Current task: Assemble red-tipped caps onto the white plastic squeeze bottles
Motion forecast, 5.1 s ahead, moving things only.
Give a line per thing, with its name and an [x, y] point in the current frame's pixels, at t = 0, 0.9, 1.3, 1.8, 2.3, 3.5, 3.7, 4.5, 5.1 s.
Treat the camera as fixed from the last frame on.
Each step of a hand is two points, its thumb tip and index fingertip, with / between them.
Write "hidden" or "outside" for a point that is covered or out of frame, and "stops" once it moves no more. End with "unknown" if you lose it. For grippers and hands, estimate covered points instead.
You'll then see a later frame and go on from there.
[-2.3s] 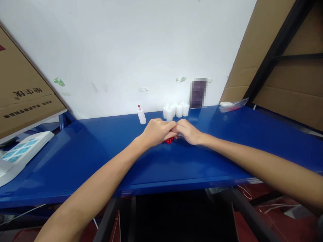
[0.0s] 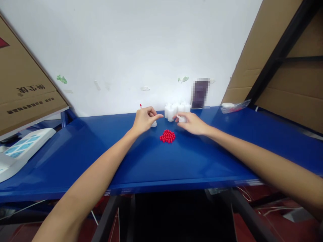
white nozzle cap: hidden hidden [179, 127] [180, 123] hidden [152, 108] [151, 112] [152, 115] [152, 118]
left hand: [163, 114]/[156, 118] [180, 128]/[174, 126] [179, 125]/[178, 123] [174, 123]/[180, 123] [174, 128]/[181, 125] [149, 107]/[150, 110] [150, 110]/[150, 111] [162, 123]/[164, 124] [167, 128]/[167, 131]
right hand: [180, 124]/[173, 120] [178, 130]/[173, 129] [178, 130]/[169, 127] [179, 127]/[176, 125] [175, 124]/[176, 130] [174, 126]/[183, 130] [176, 127]/[187, 128] [172, 123]/[180, 129] [172, 126]/[176, 131]

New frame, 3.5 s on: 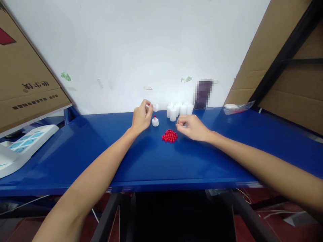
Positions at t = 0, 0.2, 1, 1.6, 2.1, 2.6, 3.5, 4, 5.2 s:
white nozzle cap: [154, 108] [154, 111] [154, 115] [155, 118] stops
left hand: [152, 106]/[153, 109] [152, 109]/[152, 110] [164, 123]/[166, 124] [169, 128]/[169, 131] [169, 128]/[170, 131] [164, 128]/[163, 130] [166, 128]/[161, 128] [166, 130]/[161, 130] [175, 125]/[172, 124]
right hand: [177, 126]/[185, 130] [179, 126]/[189, 128] [175, 122]/[183, 129] [175, 126]/[178, 131] [178, 123]/[187, 129] [177, 121]/[187, 129] [177, 124]/[175, 123] [180, 120]/[187, 129] [175, 124]/[173, 121]

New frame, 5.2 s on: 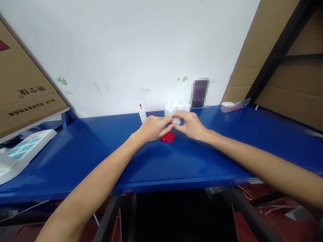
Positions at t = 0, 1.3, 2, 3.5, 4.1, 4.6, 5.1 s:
white nozzle cap: [176, 121] [179, 121] [179, 124] [152, 117] stops
white nozzle cap: hidden hidden hidden hidden [181, 124] [178, 124] [174, 124]
small red tip: hidden [173, 123] hidden hidden [151, 111] stops
left hand: [173, 125]/[170, 124] [175, 125]/[173, 124] [173, 129]/[172, 130] [154, 109]/[150, 116] [178, 127]/[177, 125] [176, 128]/[177, 127] [173, 121]/[175, 122]
right hand: [172, 124]/[170, 121] [176, 126]/[175, 124] [171, 128]/[175, 128] [177, 119]/[183, 127] [178, 118]/[177, 126] [174, 126]/[174, 128] [171, 120]/[170, 123]

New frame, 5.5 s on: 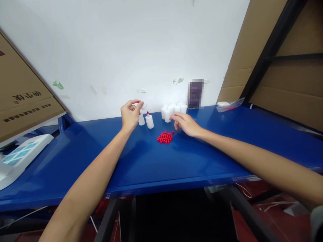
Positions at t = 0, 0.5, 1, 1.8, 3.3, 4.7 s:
white nozzle cap: [141, 108] [148, 114] [148, 114] [146, 113] stops
stack of white nozzle caps: [168, 116] [168, 116] [168, 116] [168, 117] [177, 121] [177, 122]
small red tip: [138, 101] [143, 105] [148, 109] [145, 107] stops
left hand: [143, 102]/[141, 103] [149, 108]/[150, 106] [156, 122]/[150, 127] [153, 126]/[153, 122] [177, 139]/[177, 136] [171, 129]/[178, 121]
right hand: [172, 116]/[170, 122] [174, 118]/[176, 125] [175, 120]/[174, 122] [173, 124]/[168, 120] [174, 116]/[174, 111] [171, 123]/[171, 126]

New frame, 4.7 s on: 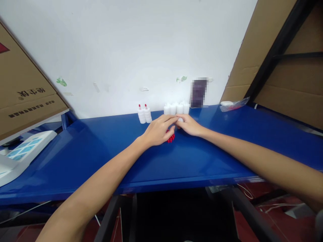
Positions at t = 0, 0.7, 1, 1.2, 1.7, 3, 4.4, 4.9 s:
white nozzle cap: hidden hidden hidden hidden [168, 123] [148, 124] stops
left hand: [174, 127]/[181, 120] [177, 129]/[184, 118] [173, 128]/[181, 119] [171, 128]/[177, 122] [166, 120]/[166, 120] [162, 128]/[170, 131] [171, 125]/[174, 124] [171, 130]/[173, 129]
right hand: [174, 121]/[174, 125] [175, 122]/[178, 128] [175, 122]/[178, 129] [173, 124]/[174, 130] [173, 122]/[177, 130] [173, 118]/[173, 127] [176, 122]/[180, 132] [173, 128]/[177, 134]

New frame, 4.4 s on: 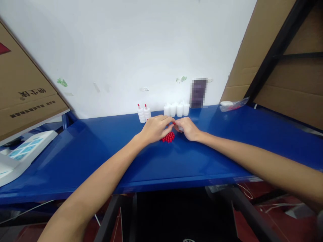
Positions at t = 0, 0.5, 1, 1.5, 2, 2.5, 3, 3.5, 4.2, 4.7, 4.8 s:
white nozzle cap: [177, 127] hidden hidden hidden hidden [167, 118] [148, 117] [148, 120] [138, 126] [142, 112] [141, 112]
left hand: [171, 125]/[174, 124] [171, 130]/[173, 129] [172, 129]/[174, 128] [171, 131]/[175, 128] [171, 131]/[176, 127] [162, 116]/[162, 116] [146, 113]/[143, 117] [149, 115]/[143, 121] [145, 129]/[139, 128] [145, 110]/[145, 112] [144, 108]/[145, 110]
right hand: [175, 122]/[180, 132] [173, 127]/[177, 134] [173, 128]/[177, 135] [174, 128]/[179, 134] [173, 127]/[176, 133] [175, 118]/[173, 124] [175, 121]/[175, 127] [177, 120]/[178, 126] [176, 119]/[182, 127] [174, 120]/[176, 128] [174, 119]/[175, 128]

